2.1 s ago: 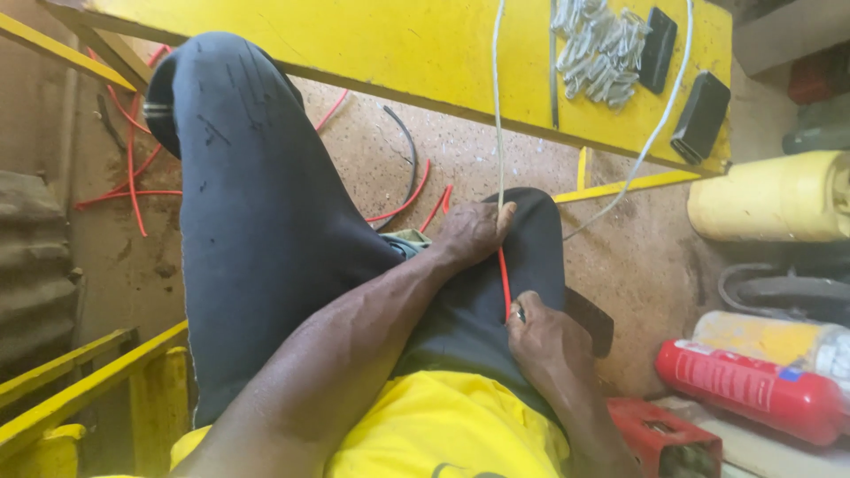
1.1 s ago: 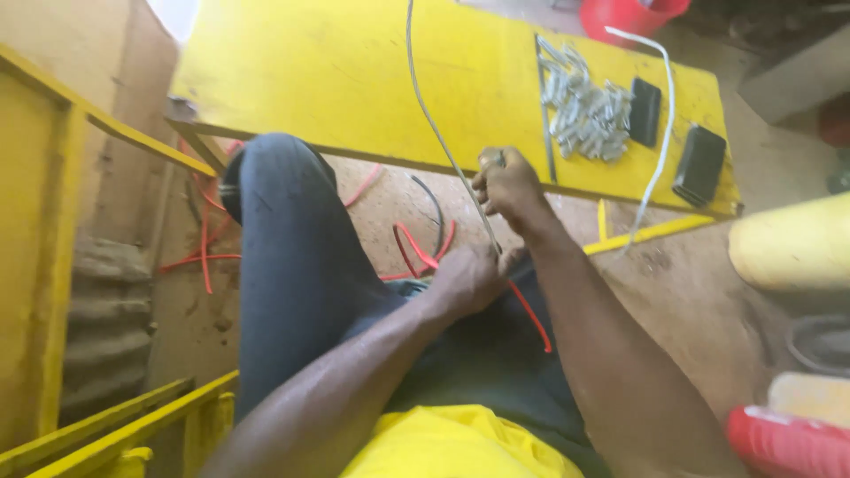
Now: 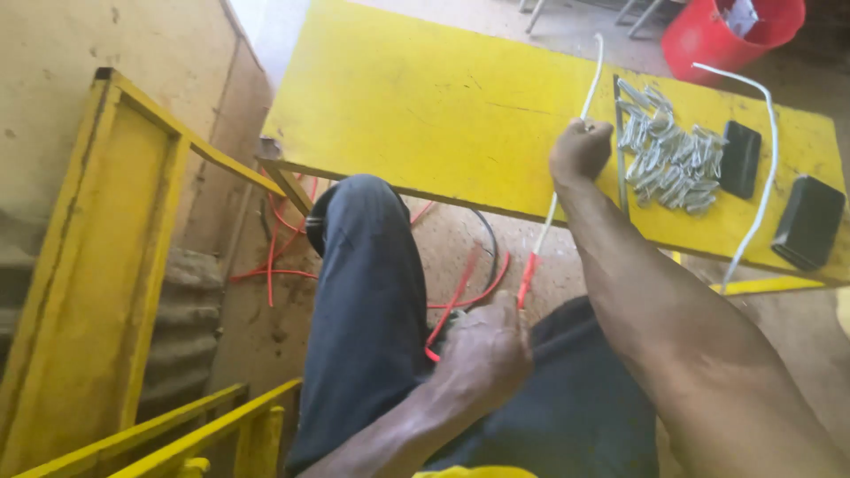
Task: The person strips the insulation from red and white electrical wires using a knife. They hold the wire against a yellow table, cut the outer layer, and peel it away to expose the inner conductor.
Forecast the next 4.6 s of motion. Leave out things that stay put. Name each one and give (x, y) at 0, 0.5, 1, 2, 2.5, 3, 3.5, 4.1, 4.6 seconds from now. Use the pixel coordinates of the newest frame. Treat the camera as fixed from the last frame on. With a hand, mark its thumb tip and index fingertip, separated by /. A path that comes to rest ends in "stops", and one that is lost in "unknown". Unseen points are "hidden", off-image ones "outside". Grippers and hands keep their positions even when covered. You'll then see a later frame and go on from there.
bare silver wire core: (571, 153) (564, 159) (552, 164) (528, 155) (526, 155) (531, 148) (526, 157) (523, 137) (552, 98)
red insulation sheath: (485, 332) (472, 345) (458, 331) (485, 322) (491, 317) (494, 339) (495, 328) (504, 302) (437, 315)
small knife: (587, 127) (569, 123) (560, 152) (596, 187) stops
left hand: (515, 329)/(506, 326) (493, 342)/(482, 333) (543, 329)/(542, 320) (540, 289)/(532, 295) (507, 292)/(502, 303) (504, 329)/(494, 344) (505, 308)/(499, 325) (523, 272)/(530, 301) (404, 226)/(417, 250)
right hand: (584, 122)/(587, 125) (564, 118)/(568, 123) (539, 154)/(548, 158) (520, 156)/(529, 158) (521, 146)/(522, 150) (520, 146)/(524, 154) (522, 152)/(521, 156) (517, 136)/(522, 142) (551, 77)/(557, 95)

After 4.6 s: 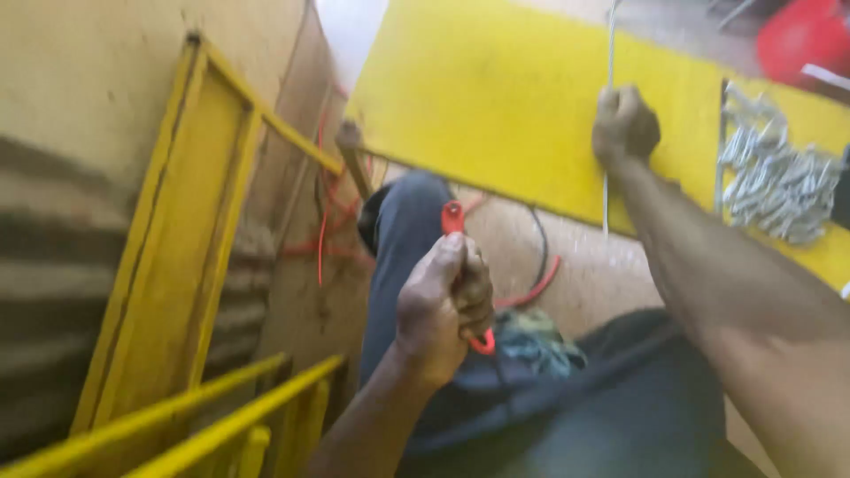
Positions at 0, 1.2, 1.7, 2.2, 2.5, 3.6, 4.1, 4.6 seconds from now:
bare silver wire core: (610, 113) (839, 293) hidden hidden hidden hidden hidden hidden
red insulation sheath: (481, 340) (523, 344) (200, 243) (93, 276) (263, 270) (302, 359) stops
long red insulated wire: (324, 223) (324, 223) (324, 223) (324, 223) (324, 223) (324, 223) (318, 182) (333, 184)
left hand: (453, 242)/(465, 269) (504, 241)/(518, 254) outside (58, 211)/(43, 154) (232, 215)/(235, 198) (370, 314)/(371, 316) (327, 281)/(328, 280) (352, 285)/(358, 293)
right hand: (611, 91)/(615, 110) outside unknown

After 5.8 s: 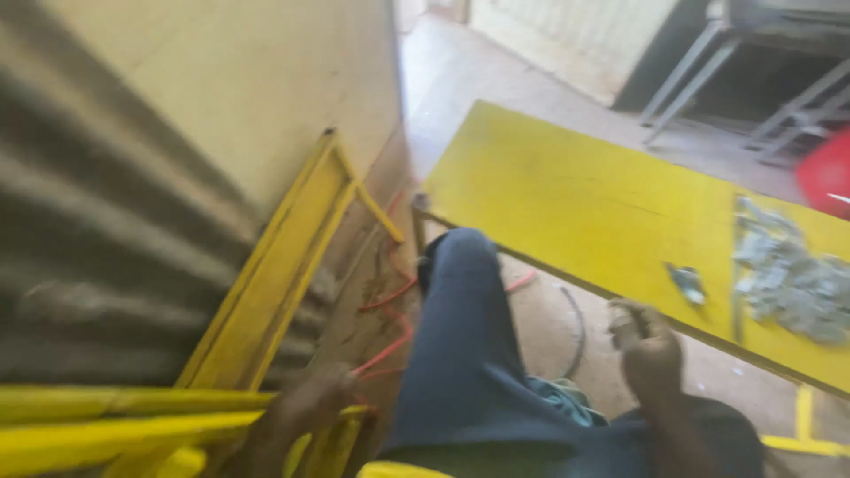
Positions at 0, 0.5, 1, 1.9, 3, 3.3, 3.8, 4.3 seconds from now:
long red insulated wire: (392, 345) (294, 322) (438, 351) (500, 385) (446, 420) (442, 439) (426, 391) (464, 434)
left hand: (338, 400)/(343, 397) (234, 403)/(234, 400) outside (472, 280)/(487, 308) (386, 264)/(401, 267) (369, 254)/(379, 279) (337, 242)/(362, 268) (438, 317)/(421, 298)
right hand: (610, 323)/(602, 309) (501, 368)/(444, 343) (517, 461)/(488, 404) outside outside outside outside outside

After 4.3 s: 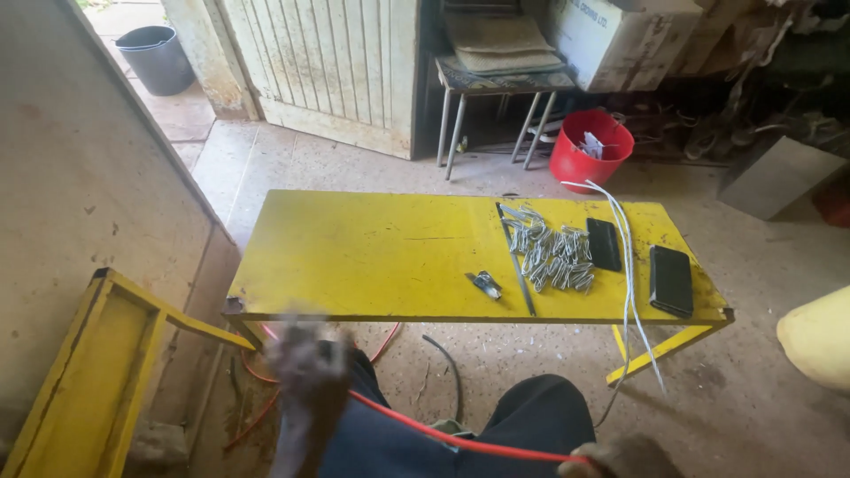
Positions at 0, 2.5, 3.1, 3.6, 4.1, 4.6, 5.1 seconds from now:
long red insulated wire: (432, 433) (580, 405) (582, 374) (545, 392) (525, 349) (511, 344) (410, 370)
right hand: (567, 472)/(581, 472) outside/(849, 337) (696, 314)/(642, 298) (637, 278)/(614, 308) (586, 266)/(563, 288) (576, 273)/(524, 267) (455, 422)/(455, 428)

